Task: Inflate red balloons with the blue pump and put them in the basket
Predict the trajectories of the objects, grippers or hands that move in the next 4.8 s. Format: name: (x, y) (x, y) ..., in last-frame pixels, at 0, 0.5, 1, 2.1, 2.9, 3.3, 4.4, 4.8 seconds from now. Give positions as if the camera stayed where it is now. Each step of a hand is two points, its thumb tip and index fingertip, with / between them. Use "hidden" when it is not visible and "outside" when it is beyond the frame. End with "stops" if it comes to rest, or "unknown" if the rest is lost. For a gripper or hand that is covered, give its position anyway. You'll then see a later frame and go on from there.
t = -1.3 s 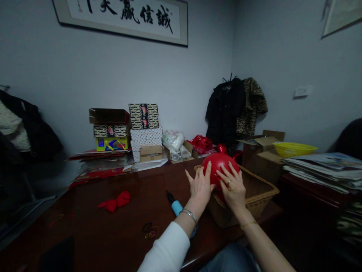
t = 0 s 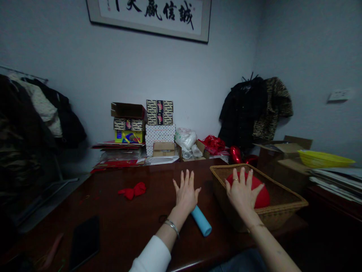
red balloon: (128, 193) (128, 193) (128, 193) (130, 194) (128, 209) (128, 214) (134, 213) (127, 217)
blue hand pump: (196, 213) (196, 213) (196, 213) (192, 208) (173, 231) (166, 244) (163, 242) (159, 244)
left hand: (197, 189)/(193, 172) (175, 197)/(170, 181) (148, 203)/(143, 192) (119, 193)/(122, 193) (135, 207)/(135, 206) (134, 211)/(134, 212) (139, 211)/(147, 214) (137, 209)/(141, 212)
right hand: (231, 181)/(235, 169) (193, 187)/(194, 174) (180, 204)/(181, 191) (191, 214)/(188, 198) (179, 242)/(175, 220) (174, 266)/(169, 236) (167, 258)/(164, 230) (162, 263)/(161, 232)

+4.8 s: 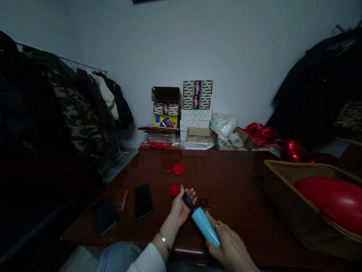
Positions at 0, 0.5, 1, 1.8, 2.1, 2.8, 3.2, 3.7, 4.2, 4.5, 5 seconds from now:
red balloon: (174, 191) (173, 189) (169, 188) (163, 180) (164, 181) (164, 178) (159, 178) (164, 181) (167, 184) (161, 183) (158, 182)
blue hand pump: (203, 222) (201, 220) (192, 216) (204, 231) (200, 224) (190, 213) (198, 227) (200, 227) (194, 219) (195, 225) (204, 234)
left hand: (183, 187)/(186, 190) (180, 185)/(184, 189) (175, 182)/(180, 189) (172, 180)/(175, 185) (175, 183)/(178, 189) (176, 181)/(178, 187) (171, 179)/(172, 186) (174, 183)/(176, 190) (179, 184)/(181, 193) (174, 182)/(175, 189) (172, 180)/(173, 188)
right hand: (213, 243)/(208, 214) (209, 238)/(206, 210) (202, 232)/(197, 208) (223, 259)/(211, 226) (213, 246)/(205, 218) (202, 233)/(195, 207) (214, 253)/(205, 223) (216, 250)/(205, 222) (205, 237)/(199, 213) (206, 247)/(200, 221) unknown

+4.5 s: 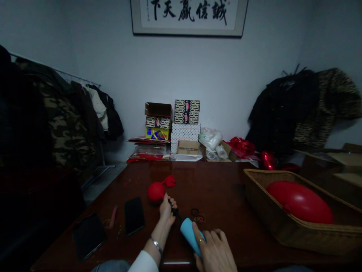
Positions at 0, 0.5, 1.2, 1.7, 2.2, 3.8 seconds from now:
blue hand pump: (188, 230) (197, 239) (186, 223) (192, 235) (197, 239) (198, 239)
left hand: (168, 192)/(169, 199) (165, 190)/(167, 197) (174, 195)/(175, 203) (168, 193)/(169, 199) (169, 194)/(170, 201) (170, 194)/(172, 201)

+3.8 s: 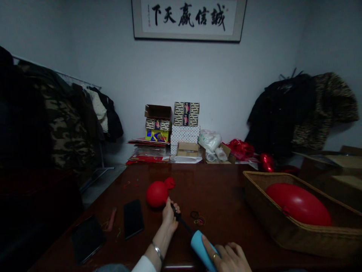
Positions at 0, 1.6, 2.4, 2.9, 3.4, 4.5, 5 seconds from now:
blue hand pump: (198, 242) (199, 244) (188, 232) (199, 245) (199, 242) (187, 226) (194, 239)
right hand: (210, 263)/(204, 238) (214, 265)/(204, 239) (199, 250)/(191, 227) unknown

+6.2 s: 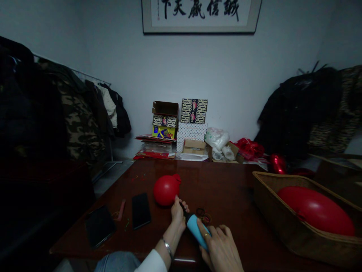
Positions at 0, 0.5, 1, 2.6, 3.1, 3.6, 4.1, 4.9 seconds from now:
blue hand pump: (195, 226) (203, 237) (206, 239) (208, 240) (196, 223) (199, 231) (209, 240) (197, 225)
right hand: (206, 244)/(198, 222) (220, 260)/(209, 234) (224, 262)/(210, 236) unknown

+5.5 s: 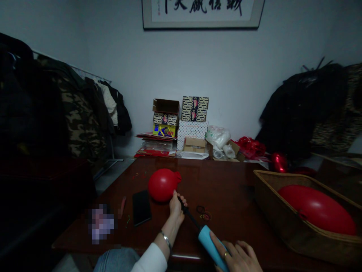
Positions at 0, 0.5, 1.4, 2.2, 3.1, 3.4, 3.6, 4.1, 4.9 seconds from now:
blue hand pump: (206, 236) (205, 234) (196, 225) (205, 235) (195, 223) (204, 237) (210, 245) (204, 233) (194, 224)
right hand: (222, 259)/(210, 233) (222, 258)/(210, 232) (208, 245)/(199, 222) (222, 260)/(209, 234) (205, 243)/(197, 219) (219, 259)/(208, 234) unknown

